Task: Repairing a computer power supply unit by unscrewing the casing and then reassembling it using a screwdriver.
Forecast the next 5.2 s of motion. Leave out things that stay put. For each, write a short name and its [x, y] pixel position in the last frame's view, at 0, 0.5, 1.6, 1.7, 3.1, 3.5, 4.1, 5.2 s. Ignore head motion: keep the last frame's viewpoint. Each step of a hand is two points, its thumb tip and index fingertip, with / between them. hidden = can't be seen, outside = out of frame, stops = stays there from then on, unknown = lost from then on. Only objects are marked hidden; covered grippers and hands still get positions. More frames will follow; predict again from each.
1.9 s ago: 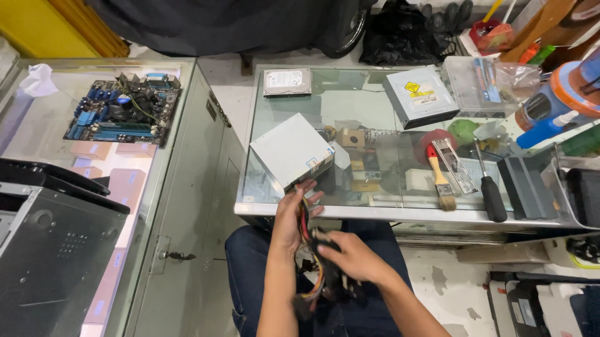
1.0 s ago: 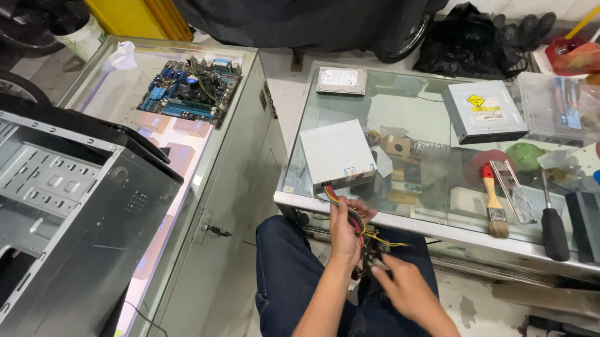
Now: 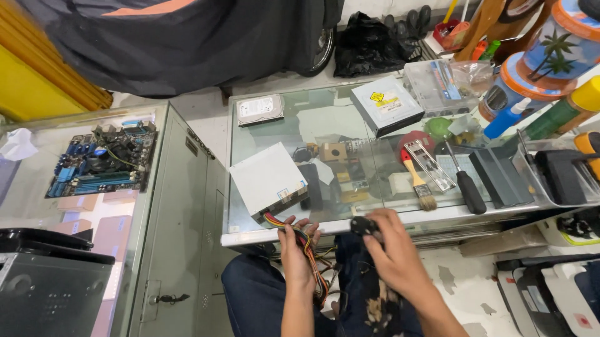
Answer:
grey power supply unit with cables: [269, 182] [271, 186] [260, 176] [257, 176] [248, 184] [251, 188] [272, 184] [278, 181]
black cleaning cloth: [371, 276] [328, 267] [295, 192] [283, 197] [272, 198] [287, 201] [290, 205] [286, 218]
left hand: [286, 226]/[295, 219] [294, 229]/[305, 227] [256, 203]/[228, 192] [253, 203]/[230, 189] [252, 207]/[233, 195] [252, 206]/[234, 194] [261, 211]/[253, 193] [260, 164]/[269, 157]
right hand: [363, 237]/[360, 223] [334, 271]/[323, 262] [260, 197]/[257, 189] [259, 199]/[250, 188] [254, 187]/[240, 172] [284, 191]/[272, 174] [291, 189]/[289, 162] [287, 207]/[277, 180]

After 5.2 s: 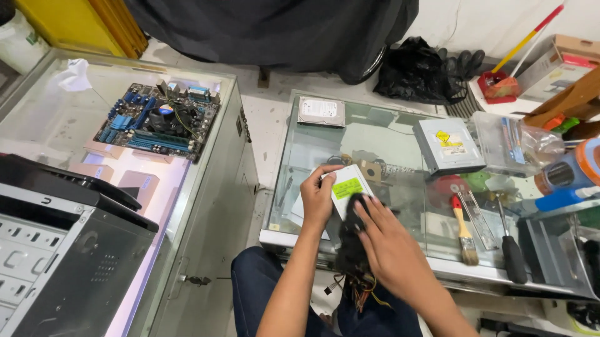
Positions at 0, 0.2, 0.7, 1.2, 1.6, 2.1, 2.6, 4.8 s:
grey power supply unit with cables: [346, 198] [347, 195] [356, 204] [360, 207] [338, 237] [322, 248] [327, 243] outside
black cleaning cloth: [354, 242] [352, 233] [374, 243] [387, 248] [394, 227] [373, 217] [386, 248] hidden
left hand: [332, 175]/[344, 171] [335, 175]/[346, 171] [338, 177]/[346, 176] [340, 177]/[344, 174] [321, 196]/[309, 190] [303, 225]/[301, 220] [281, 236]/[286, 223] unknown
right hand: [358, 230]/[354, 199] [358, 222]/[355, 193] [390, 233]/[383, 209] [414, 218]/[404, 216] [360, 216]/[345, 190] [324, 222]/[311, 200] [382, 245]/[372, 232] outside

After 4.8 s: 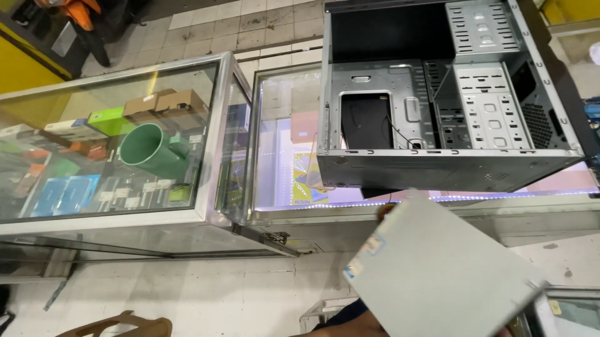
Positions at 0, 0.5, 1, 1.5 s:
grey power supply unit with cables: [441, 270] [285, 220] [266, 194] [267, 174]
right hand: [437, 311]/[399, 287] [323, 208]/[297, 210] [297, 184]/[285, 190] [282, 192]/[300, 174]

